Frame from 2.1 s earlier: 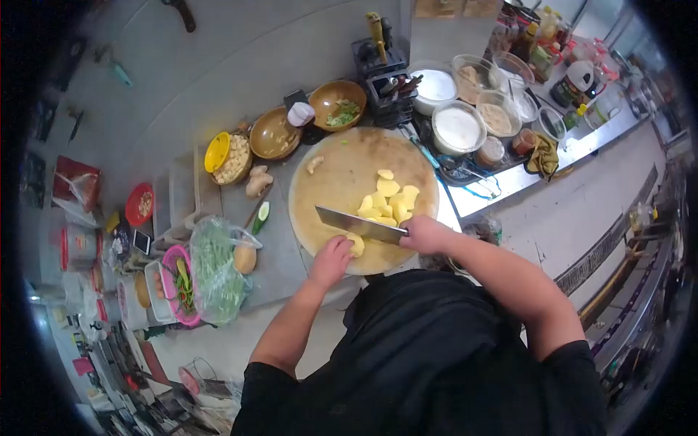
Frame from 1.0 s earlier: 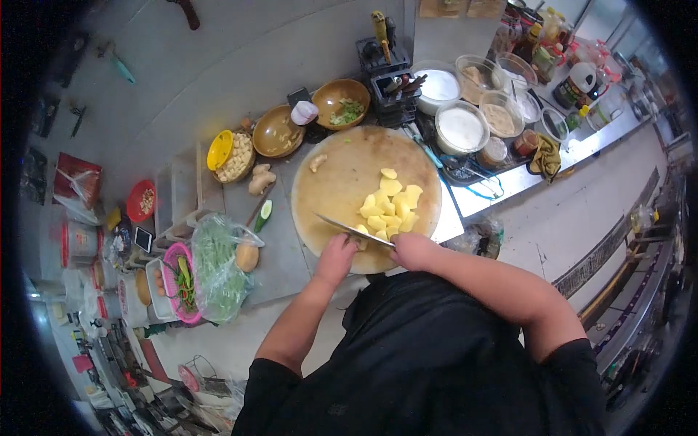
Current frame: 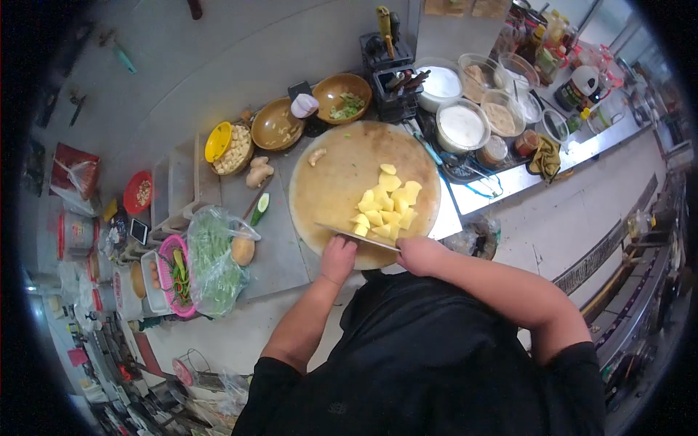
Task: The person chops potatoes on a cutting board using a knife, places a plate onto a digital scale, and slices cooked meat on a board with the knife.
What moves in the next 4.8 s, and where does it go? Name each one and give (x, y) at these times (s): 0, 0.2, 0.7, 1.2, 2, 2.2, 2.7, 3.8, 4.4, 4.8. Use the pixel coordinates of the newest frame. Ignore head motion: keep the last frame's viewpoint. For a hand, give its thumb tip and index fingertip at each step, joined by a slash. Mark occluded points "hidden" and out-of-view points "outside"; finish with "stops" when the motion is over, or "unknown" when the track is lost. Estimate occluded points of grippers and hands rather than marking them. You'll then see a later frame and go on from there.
steel cleaver with wooden handle: (360, 238) (354, 238) (422, 184) (383, 184) (417, 183) (416, 183) (413, 183) hidden (508, 301) (509, 321)
pile of peeled potato chunks: (388, 204) (388, 204) (388, 200) (370, 193) (364, 190) stops
left hand: (353, 250)/(355, 243) (351, 253)/(352, 247) (406, 247)/(397, 213) (384, 219)/(375, 188) (397, 225)/(402, 215) (389, 230)/(393, 218) (340, 240)/(338, 224) (469, 295)/(468, 284) (364, 351)/(359, 345) (354, 335)/(350, 333)
right hand: (400, 259)/(406, 254) (393, 260)/(397, 252) (449, 230)/(452, 217) (412, 221)/(414, 209) (439, 220)/(439, 215) (438, 219)/(438, 214) (435, 222)/(434, 211) (527, 326)/(530, 327) (514, 328)/(517, 329) (511, 348)/(515, 340)

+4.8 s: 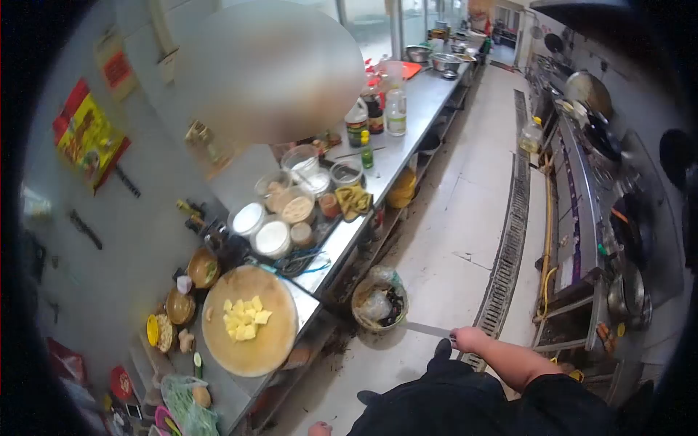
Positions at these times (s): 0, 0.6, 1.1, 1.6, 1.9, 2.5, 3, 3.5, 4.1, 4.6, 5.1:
steel cleaver with wooden handle: (430, 330) (526, 320) (531, 283) (539, 202) (538, 170) (529, 126) (522, 103) (517, 85) (512, 70) hidden hidden
yellow-green patterned bowl: hidden hidden hidden hidden hidden hidden (448, 27) (448, 27) (448, 27) (446, 27) (466, 23)
left hand: (330, 426)/(328, 427) (399, 344)/(389, 344) (418, 225)/(413, 225) (469, 155)/(465, 156) (456, 145)/(451, 148) (479, 91)/(478, 93) (477, 87)/(474, 89) (489, 62)/(488, 63) (470, 40)/(468, 40) (450, 30)/(449, 31) (469, 28)/(468, 28)
right hand: (453, 346)/(455, 337) (528, 334)/(534, 337) (532, 295)/(536, 300) (541, 188)/(543, 191) (541, 176)/(546, 179) (528, 125)/(531, 127) (526, 104)/(529, 106) (524, 88)/(524, 89) (516, 71)/(516, 72) (497, 58)/(497, 58) (488, 54)/(488, 54)

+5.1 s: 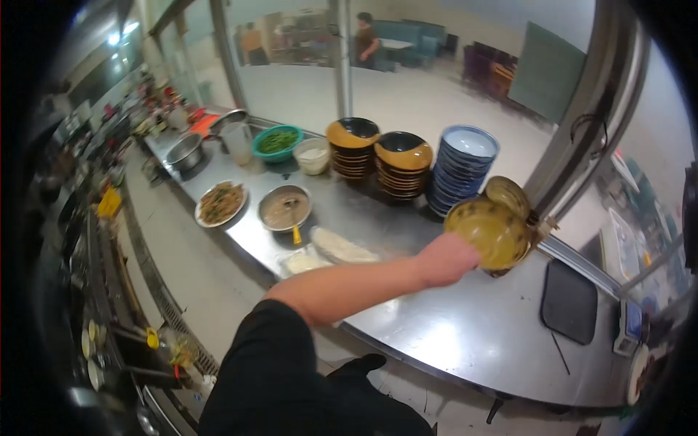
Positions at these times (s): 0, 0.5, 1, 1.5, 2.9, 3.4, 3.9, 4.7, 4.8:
steel cleaver with wooden handle: hidden hidden (295, 344) (219, 278) (138, 174) (128, 159) (130, 134) (138, 126) (138, 125)
yellow-green patterned bowl: (487, 232) (213, 350) (181, 361) hidden hidden (107, 187) (107, 178) (140, 126) (142, 125)
left hand: (466, 266)/(467, 265) (229, 368)/(227, 366) (191, 371)/(191, 372) (153, 340)/(154, 346) (112, 223)/(111, 226) (106, 189)/(105, 191) (108, 178)/(107, 180) (135, 128)/(135, 129) (137, 128)/(137, 128)
right hand: (450, 421)/(450, 421) (411, 410)/(412, 408) (303, 361)/(311, 360) (226, 284)/(231, 283) (139, 174)/(142, 175) (128, 160)/(130, 160) (129, 137)/(131, 137) (133, 130)/(135, 130) (133, 129)/(135, 129)

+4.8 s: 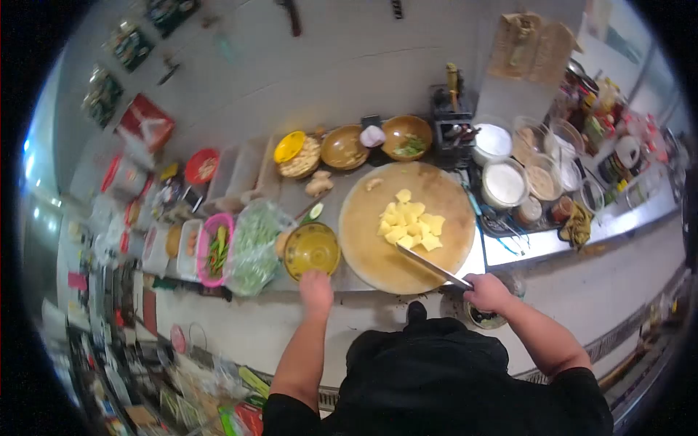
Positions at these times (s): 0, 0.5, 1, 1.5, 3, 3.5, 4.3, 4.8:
steel cleaver with wooden handle: (430, 265) (455, 257) (406, 264) (359, 252) (361, 220) (397, 222) (459, 254) (418, 250)
pile of peeled potato chunks: (410, 222) (417, 223) (406, 225) (345, 229) (314, 236) (314, 236) (412, 178) (414, 175)
yellow-green patterned bowl: (311, 251) (312, 236) (312, 236) (312, 236) (312, 236) (312, 236) (414, 180) (416, 176)
left hand: (334, 282)/(328, 281) (411, 252)/(410, 216) (405, 257)/(407, 224) (350, 245)/(331, 212) (355, 218)/(334, 198) (299, 262)/(296, 265) (398, 196)/(404, 197) (302, 239)/(283, 226)
right hand: (468, 297)/(468, 287) (458, 294)/(459, 295) (408, 292)/(409, 293) (370, 277)/(372, 279) (380, 251)/(378, 248) (418, 261)/(423, 256) (462, 303)/(464, 300) (442, 290)/(445, 271)

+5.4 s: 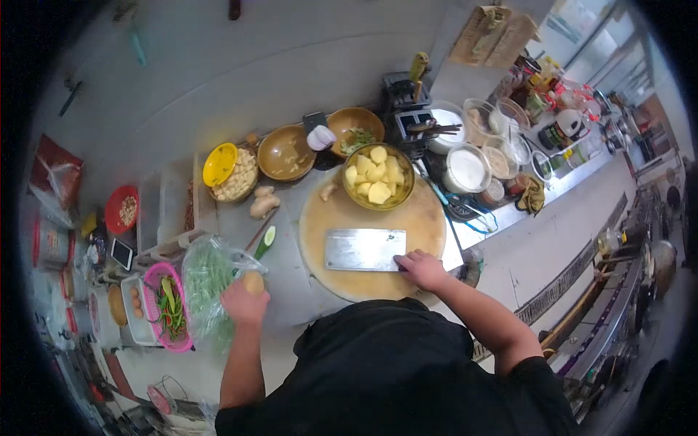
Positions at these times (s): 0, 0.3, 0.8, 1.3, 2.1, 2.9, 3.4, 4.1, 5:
whole unpeeled potato: (252, 283) (283, 288) (320, 273) (270, 271) (378, 318) hidden hidden hidden hidden
left hand: (263, 294)/(243, 285) (296, 300)/(273, 278) (329, 288)/(309, 260) (277, 285)/(260, 267) (460, 316)/(464, 313) (565, 258)/(561, 252) (569, 232)/(564, 229) (575, 179)/(571, 181) (576, 174)/(572, 173)
right hand: (405, 273)/(399, 259) (410, 270)/(408, 253) (408, 276)/(397, 261) (436, 285)/(435, 266) (496, 365)/(498, 359) (555, 357)/(554, 359) (604, 297)/(603, 300) (623, 261)/(621, 265) (630, 232)/(628, 235)

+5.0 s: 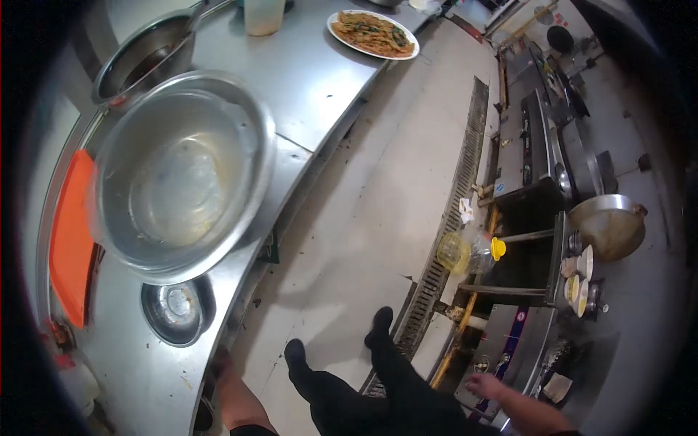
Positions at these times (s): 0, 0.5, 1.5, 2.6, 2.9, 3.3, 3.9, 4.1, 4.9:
white fan-shaped plate: hidden (274, 350) (478, 48) outside outside outside stops
left hand: (219, 346)/(212, 347) (290, 367)/(289, 359) (480, 44)/(480, 48) outside outside outside outside outside outside
right hand: (465, 386)/(466, 382) (510, 287)/(507, 286) (513, 138)/(513, 141) (507, 39)/(507, 41) (494, 13)/(493, 13) (492, 15)/(491, 15) outside stops

